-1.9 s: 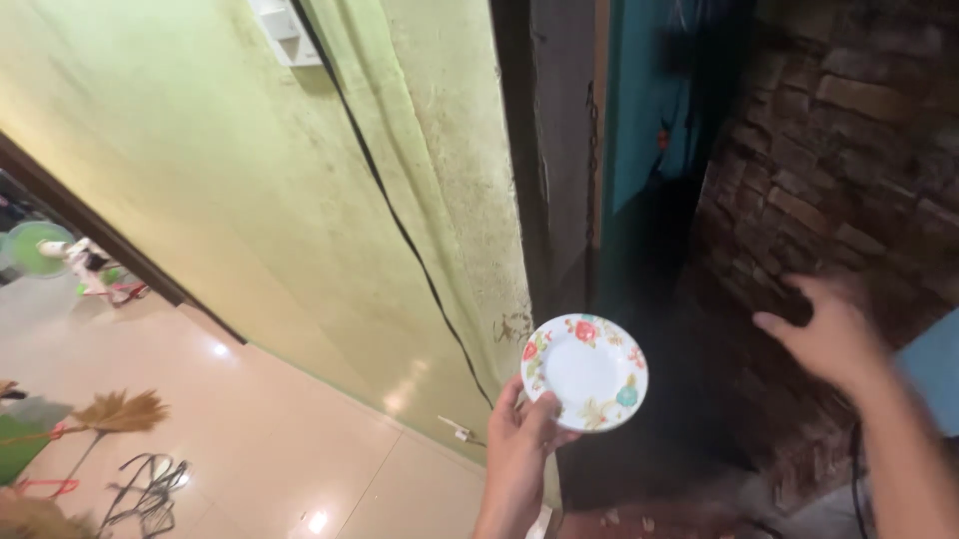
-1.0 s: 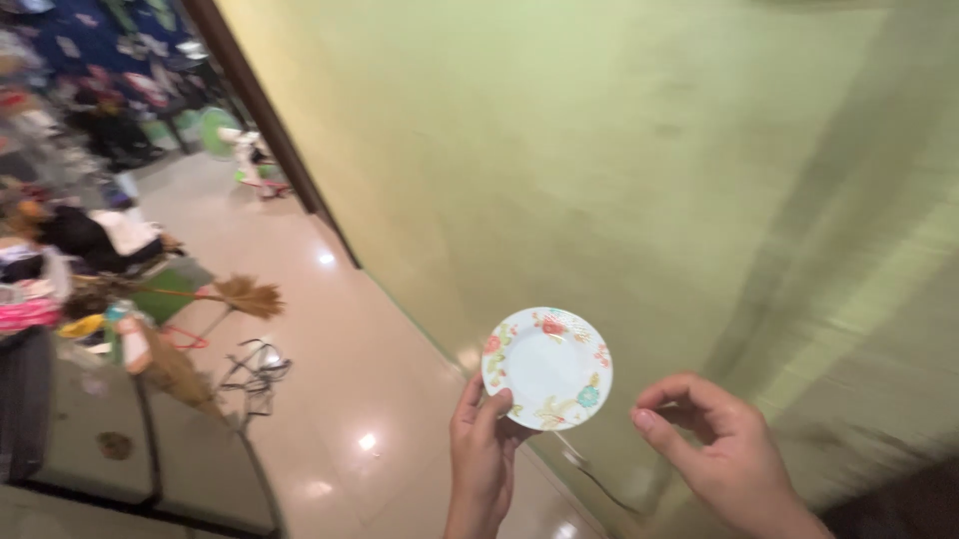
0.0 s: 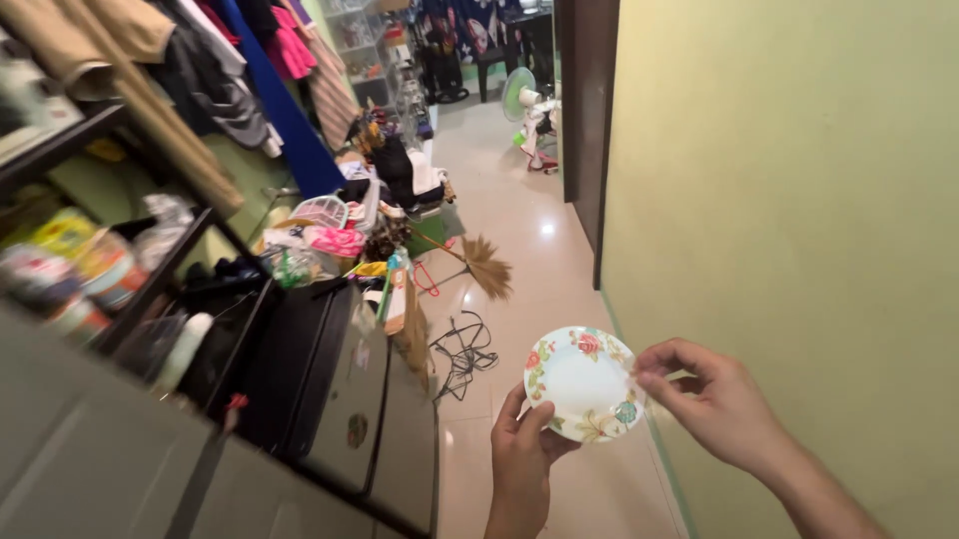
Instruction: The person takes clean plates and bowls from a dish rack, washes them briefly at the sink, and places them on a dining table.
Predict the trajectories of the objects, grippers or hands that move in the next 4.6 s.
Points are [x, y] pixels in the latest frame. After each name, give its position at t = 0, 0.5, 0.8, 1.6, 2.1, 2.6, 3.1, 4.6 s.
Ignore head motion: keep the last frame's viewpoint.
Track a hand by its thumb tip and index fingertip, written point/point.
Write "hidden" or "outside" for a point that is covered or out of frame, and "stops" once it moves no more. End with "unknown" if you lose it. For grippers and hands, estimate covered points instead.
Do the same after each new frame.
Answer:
round white floral saucer: [586, 385] [562, 191] [531, 150] [485, 80] [463, 52] [450, 32] [463, 18] outside
left hand: [547, 404]/[544, 375] [540, 204]/[538, 198] [511, 158]/[511, 154] [463, 83]/[470, 81] [446, 58]/[451, 57] [435, 34]/[442, 32] [450, 16]/[456, 17] outside
right hand: [647, 372]/[641, 366] [594, 186]/[593, 182] [560, 145]/[563, 138] [503, 76]/[506, 72] [477, 46]/[479, 45] [464, 29]/[465, 28] [476, 18]/[478, 17] outside

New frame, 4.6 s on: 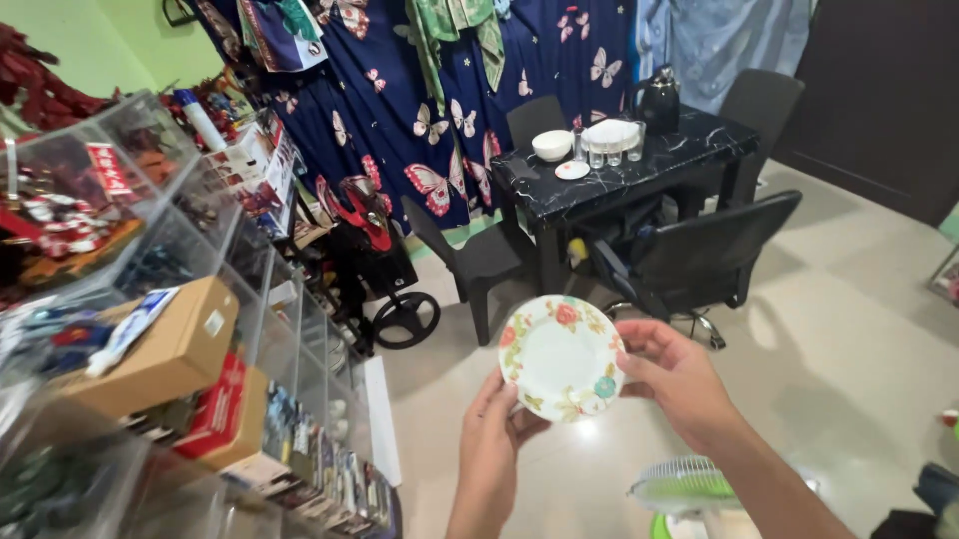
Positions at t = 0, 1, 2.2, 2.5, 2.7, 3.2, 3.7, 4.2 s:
round white floral saucer: [562, 358] [519, 159] [574, 166] [574, 167] [562, 143] [557, 138] [552, 132] [552, 132]
left hand: [510, 385]/[524, 354] [497, 171]/[504, 168] [540, 151]/[546, 157] [539, 154]/[543, 161] [534, 162]/[538, 168] [526, 172]/[530, 177] [529, 154]/[534, 158] [551, 101]/[556, 100]
right hand: [621, 356]/[616, 335] [546, 159]/[548, 158] [584, 173]/[591, 174] [581, 174]/[584, 180] [572, 150]/[575, 153] [565, 140]/[567, 146] [548, 131]/[556, 134] [566, 99]/[570, 101]

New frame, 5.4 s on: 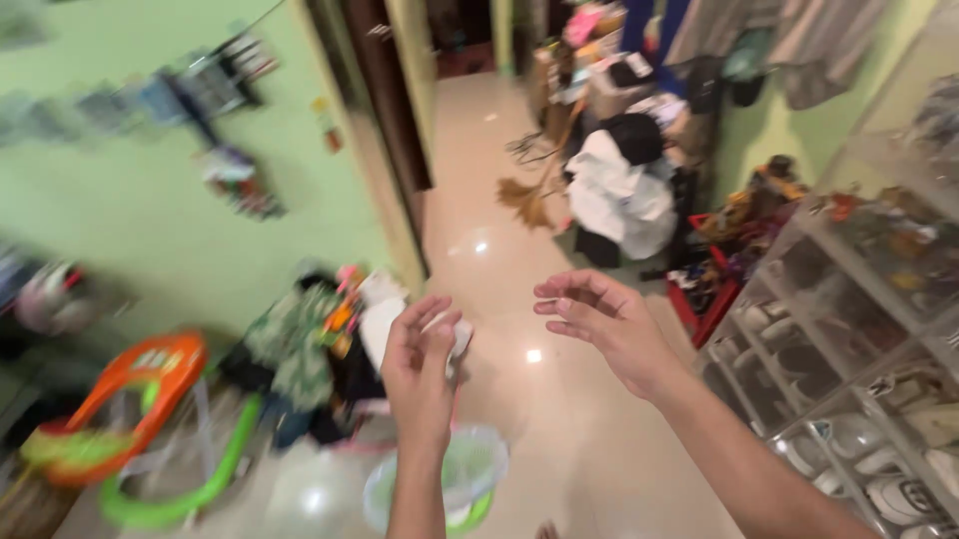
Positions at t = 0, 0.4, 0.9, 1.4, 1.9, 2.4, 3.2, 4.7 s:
left hand: [441, 329]/[434, 304] [549, 192]/[550, 179] [576, 87]/[580, 83] [499, 71]/[498, 69] [482, 15]/[483, 13] outside outside outside
right hand: [564, 302]/[550, 288] [642, 196]/[635, 187] [640, 95]/[635, 93] [549, 58]/[544, 58] [520, 11]/[516, 11] outside outside outside

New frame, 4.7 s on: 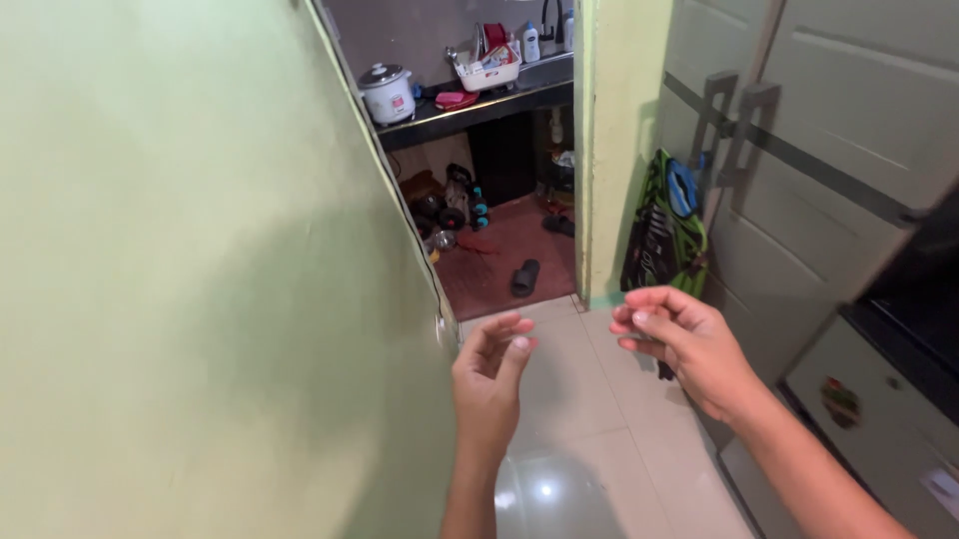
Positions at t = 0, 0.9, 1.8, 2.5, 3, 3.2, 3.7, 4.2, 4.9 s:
left hand: [525, 343]/[519, 320] [460, 150]/[459, 145] [471, 58]/[471, 54] [481, 41]/[481, 38] [476, 48]/[476, 45] [466, 46]/[465, 44] [462, 19]/[463, 18] [473, 11]/[475, 9] outside
right hand: [640, 311]/[629, 304] [515, 127]/[510, 128] [507, 53]/[505, 54] [507, 43]/[505, 43] [497, 40]/[496, 41] [491, 34]/[490, 35] [496, 17]/[496, 18] [507, 7]/[507, 7] outside

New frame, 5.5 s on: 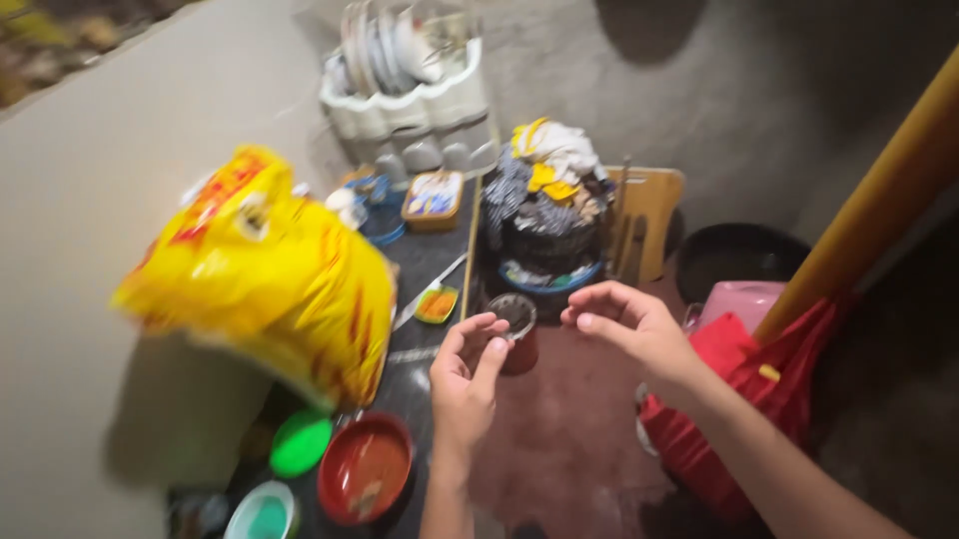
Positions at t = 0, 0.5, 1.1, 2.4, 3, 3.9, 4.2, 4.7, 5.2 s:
round white floral saucer: hidden hidden hidden [324, 69] [342, 84] [306, 64] [323, 61] hidden hidden
left hand: [498, 342]/[492, 319] [454, 178]/[451, 166] [402, 125]/[399, 120] [323, 76]/[319, 77] [318, 72]/[314, 72] [288, 68]/[285, 72] [313, 62]/[307, 64] [328, 79]/[324, 72] [331, 75]/[324, 75]
right hand: [584, 320]/[573, 306] [506, 164]/[501, 158] [429, 84]/[423, 83] [389, 81]/[383, 65] [387, 77]/[385, 75] stops

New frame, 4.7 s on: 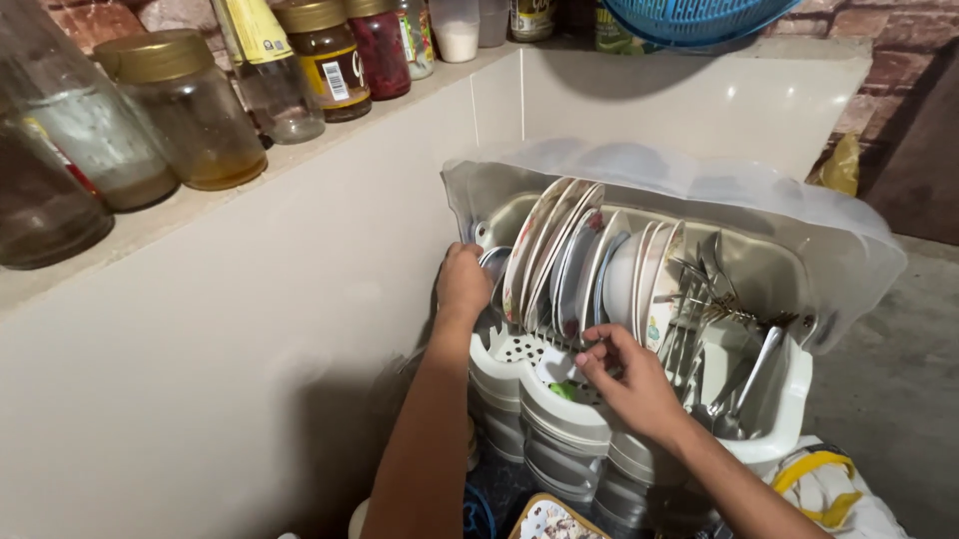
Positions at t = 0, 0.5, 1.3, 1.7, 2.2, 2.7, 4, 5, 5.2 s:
small square bowl with patterned rim: [493, 268] [495, 267] [475, 363] outside hidden hidden hidden hidden hidden
left hand: [481, 267]/[480, 252] [487, 268]/[475, 266] [396, 374]/[394, 383] outside unknown
right hand: [582, 362]/[587, 341] [579, 359]/[587, 341] [575, 404]/[563, 391] outside unknown

